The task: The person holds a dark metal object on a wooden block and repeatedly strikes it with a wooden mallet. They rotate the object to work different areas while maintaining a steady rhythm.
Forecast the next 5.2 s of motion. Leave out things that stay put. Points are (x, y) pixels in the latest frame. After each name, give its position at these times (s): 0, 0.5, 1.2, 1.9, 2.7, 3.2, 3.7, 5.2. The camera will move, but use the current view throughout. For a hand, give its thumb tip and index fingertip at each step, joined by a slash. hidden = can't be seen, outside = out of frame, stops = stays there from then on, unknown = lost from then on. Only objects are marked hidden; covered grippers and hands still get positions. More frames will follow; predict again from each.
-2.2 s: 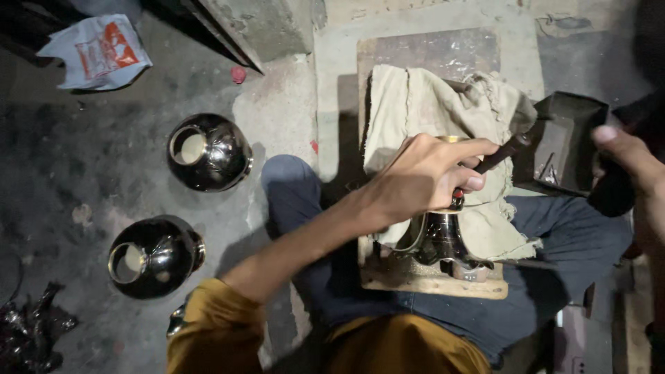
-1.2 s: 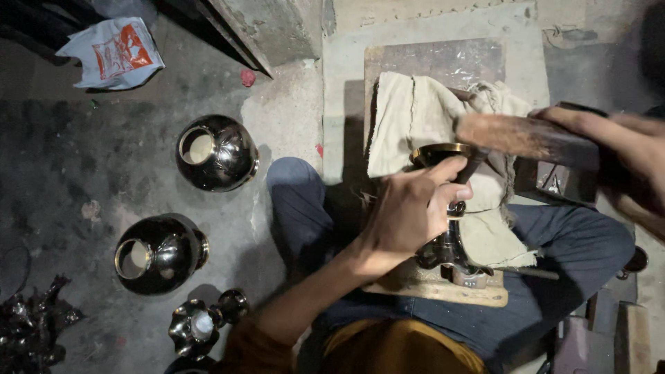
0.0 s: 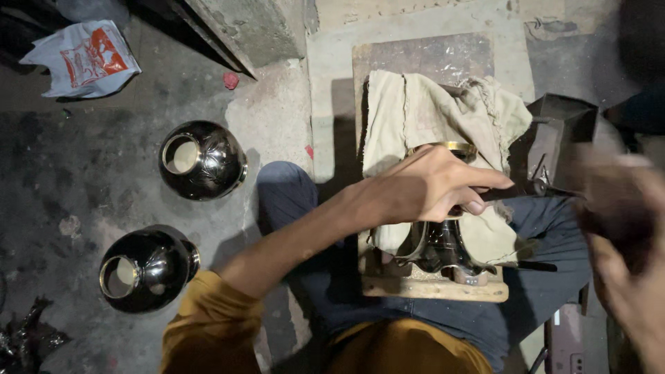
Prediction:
wooden mallet: (615, 203) (618, 256) (646, 209) (580, 149) (493, 126) (510, 99) (618, 99) (658, 213)
dark metal engraving chisel: (499, 187) (506, 212) (507, 186) (480, 170) (441, 178) (439, 174) (466, 174) (453, 158)
left hand: (479, 206)/(506, 186) (461, 203)/(513, 202) (477, 200)/(510, 175) (465, 186)/(482, 161) (445, 190)/(442, 182) (443, 193)/(447, 182) (455, 192)/(462, 169) (447, 176)/(460, 161)
right hand: (595, 241)/(613, 204) (576, 255)/(606, 223) (619, 213)/(629, 209) (568, 172)/(568, 118) (537, 128)/(475, 88) (553, 135)/(495, 83) (586, 169)/(564, 131) (621, 211)/(661, 197)

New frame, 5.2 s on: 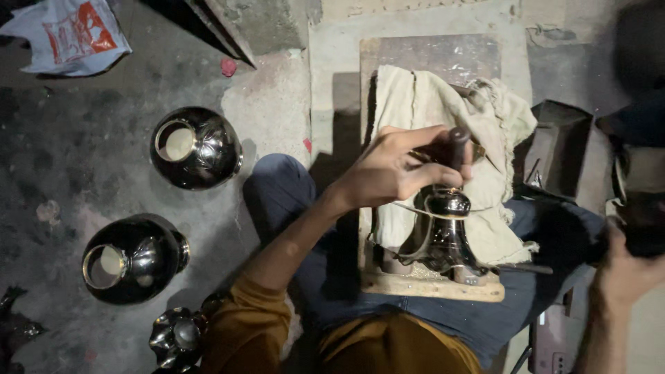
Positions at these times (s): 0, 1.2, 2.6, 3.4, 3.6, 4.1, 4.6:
wooden mallet: (642, 220) (593, 141) (442, 124) (527, 279) (558, 257) (609, 225) (621, 150)
dark metal engraving chisel: (457, 158) (474, 180) (418, 174) (395, 156) (455, 165) (489, 171) (494, 179)
left hand: (451, 175)/(464, 161) (460, 195)/(473, 187) (431, 185)/(425, 175) (412, 167)/(410, 153) (460, 188)/(464, 162) (475, 191)/(482, 165) (477, 200)/(499, 169)
right hand: (608, 217)/(646, 205) (581, 162)/(568, 142) (524, 85)/(460, 67) (497, 280)/(523, 258) (488, 269)/(498, 267) (585, 222)/(573, 219) (562, 168)/(549, 160)

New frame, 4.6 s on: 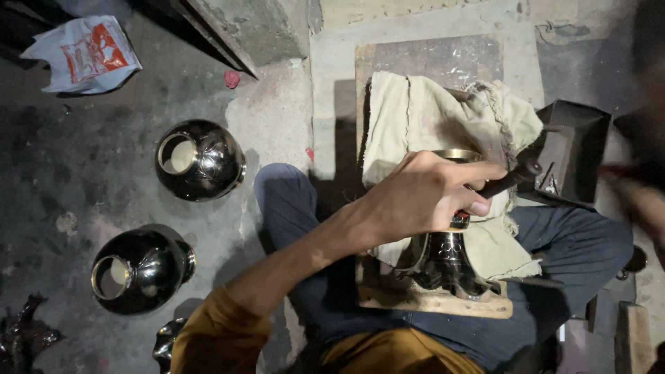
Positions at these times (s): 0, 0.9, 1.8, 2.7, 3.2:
wooden mallet: (646, 151) (618, 232) (624, 203) (540, 95) (532, 96)
dark metal engraving chisel: (499, 186) (517, 209) (511, 192) (451, 178) (449, 186)
left hand: (481, 209)/(504, 175) (487, 229)/(524, 204) (481, 207)/(511, 182) (443, 193)/(452, 179) (453, 208)/(452, 201)
right hand: (580, 171)/(566, 163) (607, 258)/(614, 224) (612, 204)/(614, 209) (549, 118)/(530, 98) (538, 118)/(512, 116)

